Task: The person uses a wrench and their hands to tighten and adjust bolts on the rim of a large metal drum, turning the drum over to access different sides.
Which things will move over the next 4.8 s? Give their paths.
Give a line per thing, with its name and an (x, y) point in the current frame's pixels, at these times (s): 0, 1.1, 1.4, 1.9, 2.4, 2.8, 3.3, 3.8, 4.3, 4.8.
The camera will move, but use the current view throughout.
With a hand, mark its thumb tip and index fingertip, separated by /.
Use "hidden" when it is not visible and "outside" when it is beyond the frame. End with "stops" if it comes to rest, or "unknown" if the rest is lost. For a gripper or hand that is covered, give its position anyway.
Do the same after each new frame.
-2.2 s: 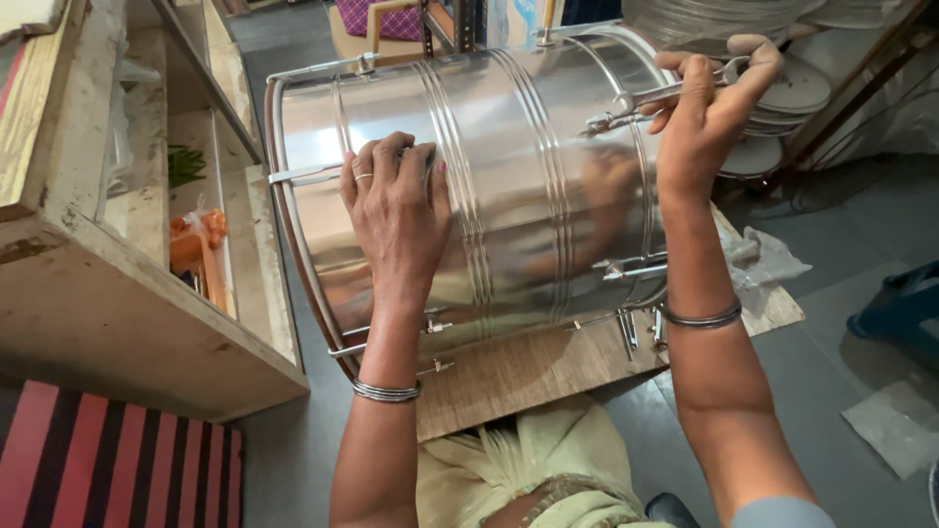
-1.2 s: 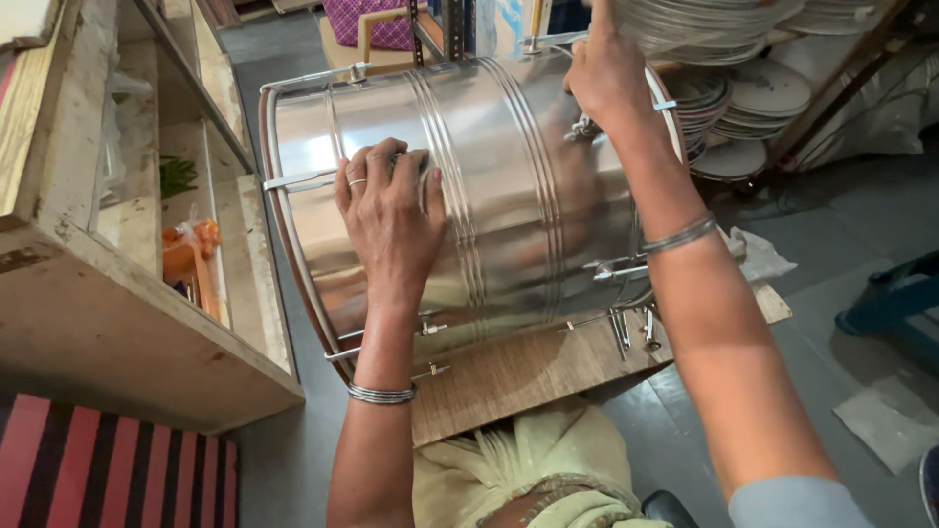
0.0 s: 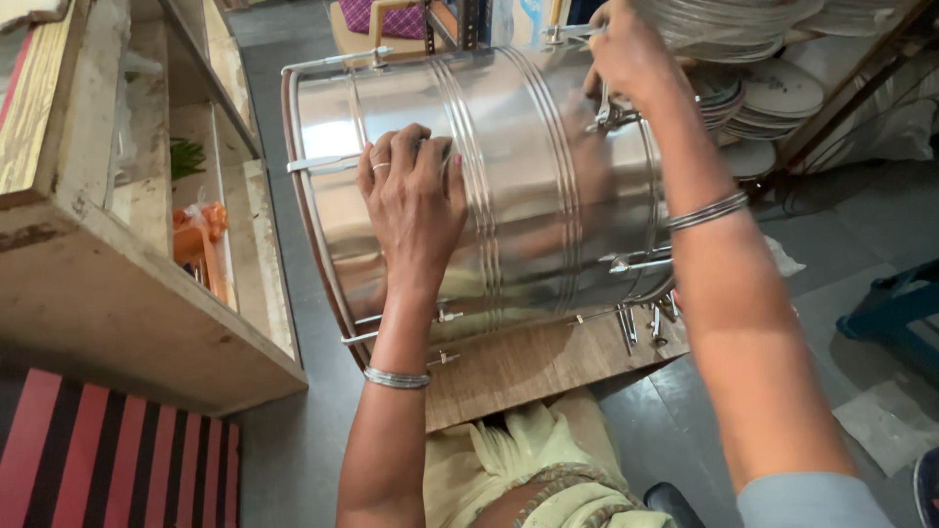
steel wrench: (605, 81) (608, 71) (668, 70) (656, 130) (612, 73) (666, 96) (636, 85) (652, 116) (608, 72) (675, 80)
right hand: (604, 25)/(599, 15) (605, 21)/outside (694, 44)/(699, 30) (673, 131)/(682, 126) (620, 20)/(622, 3) (686, 78)/(695, 70) (651, 56)/(662, 38) (668, 106)/(687, 93) (613, 30)/outside (698, 55)/(711, 26)

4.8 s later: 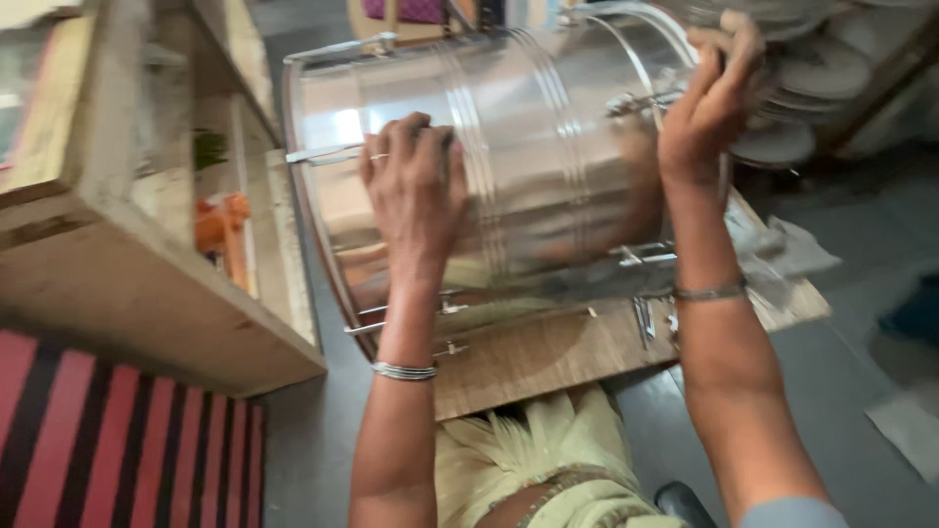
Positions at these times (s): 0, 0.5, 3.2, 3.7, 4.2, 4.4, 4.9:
large steel drum: (506, 183) (553, 193) (555, 167) (554, 166) (553, 166) (556, 174) (559, 174)
steel wrench: (687, 82) (689, 117) hidden hidden hidden hidden hidden
left hand: (456, 149)/(447, 136) (539, 149)/(518, 125) (648, 113)/(642, 111) (645, 110)/(641, 107) (649, 114)/(643, 110) (644, 105)/(640, 96) (650, 111)/(647, 92)
right hand: (711, 57)/(723, 29) (673, 134)/(665, 118) unknown

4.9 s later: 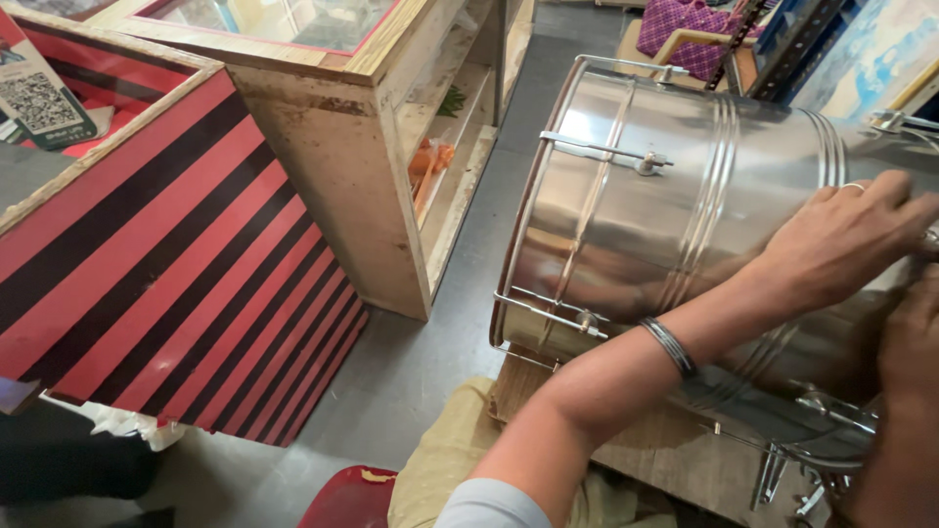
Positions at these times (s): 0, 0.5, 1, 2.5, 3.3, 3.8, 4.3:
large steel drum: (741, 257) (755, 261) (737, 253) (708, 252) (704, 254) (703, 252) (711, 253)
left hand: (901, 239)/(908, 217) (897, 233)/(918, 219) (925, 234)/(914, 220) (898, 237)/(895, 216) (869, 231)/(893, 210) (880, 236)/(886, 218) (904, 237)/(887, 218)
right hand: (921, 284)/(912, 280) (929, 279)/outside (921, 268)/outside outside outside stops

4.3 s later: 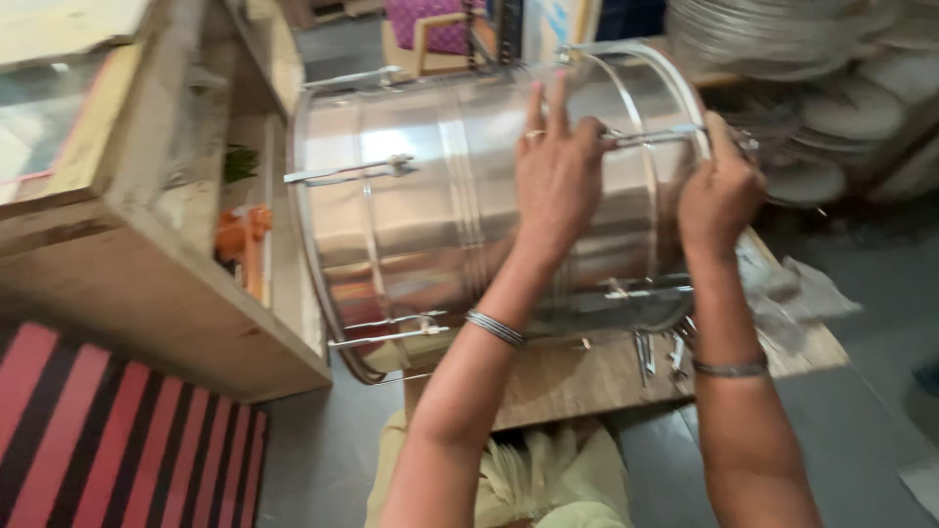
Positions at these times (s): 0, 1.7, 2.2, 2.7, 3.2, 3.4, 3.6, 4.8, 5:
large steel drum: (502, 208) (547, 210) (551, 208) (551, 204) (548, 206) (545, 209) (547, 211) (526, 205) (511, 204)
left hand: (612, 138)/(595, 128) (632, 124)/(638, 116) (626, 129)/(628, 128) (617, 136)/(619, 133) (616, 135)/(618, 131) (615, 137)/(616, 128) (619, 139)/(618, 130) (606, 138)/(612, 122) (598, 166)/(595, 124)

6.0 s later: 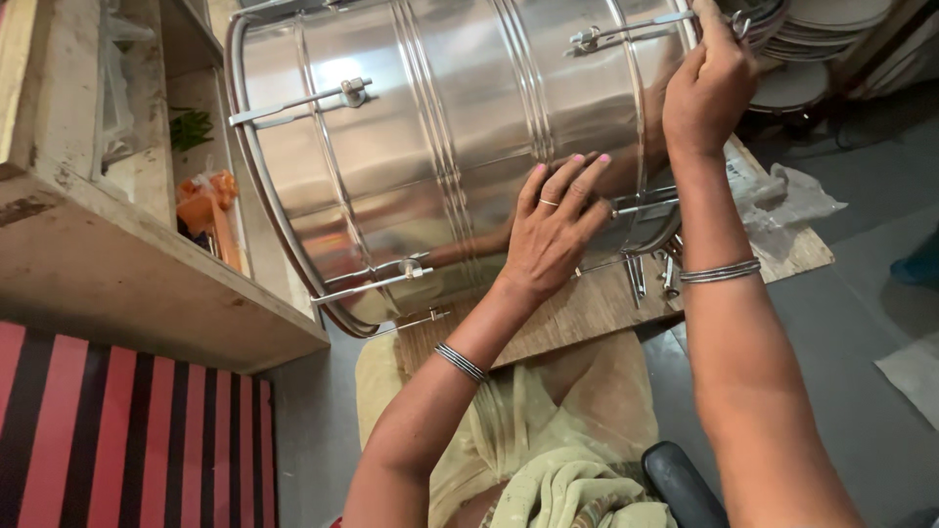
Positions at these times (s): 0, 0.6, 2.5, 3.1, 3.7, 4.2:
large steel drum: (469, 147) (455, 153) (492, 162) (501, 143) (500, 152) (508, 133)
left hand: (595, 217)/(598, 210) (589, 259)/(596, 214) (238, 83)/(240, 78) (291, 225)/(262, 198) (303, 282)/(277, 263) (313, 241)/(290, 216)
right hand: (707, 42)/outside (710, 43)/outside (746, 58)/(749, 69) (765, 211)/(766, 197) (737, 252)/(738, 245) (717, 223)/(722, 215)

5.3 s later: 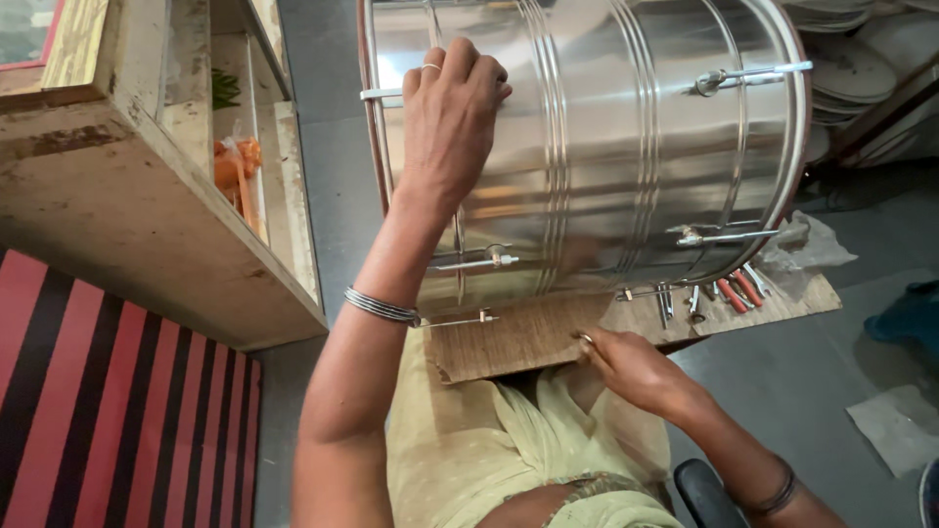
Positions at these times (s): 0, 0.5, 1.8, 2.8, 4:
large steel drum: (584, 147) (579, 148) (562, 142) (563, 138) (572, 144)
steel wrench: (590, 345) (640, 147) (497, 129) (504, 122) (549, 51)
left hand: (506, 86)/(492, 79) (445, 101)/(409, 88) (422, 95)/(379, 92) (420, 94)/(379, 89) (391, 98)/(340, 81)
right hand: (581, 348)/(575, 330) (636, 127)/(625, 127) (497, 144)/(505, 134) (498, 145)/(509, 137) (583, 31)/(591, 3)

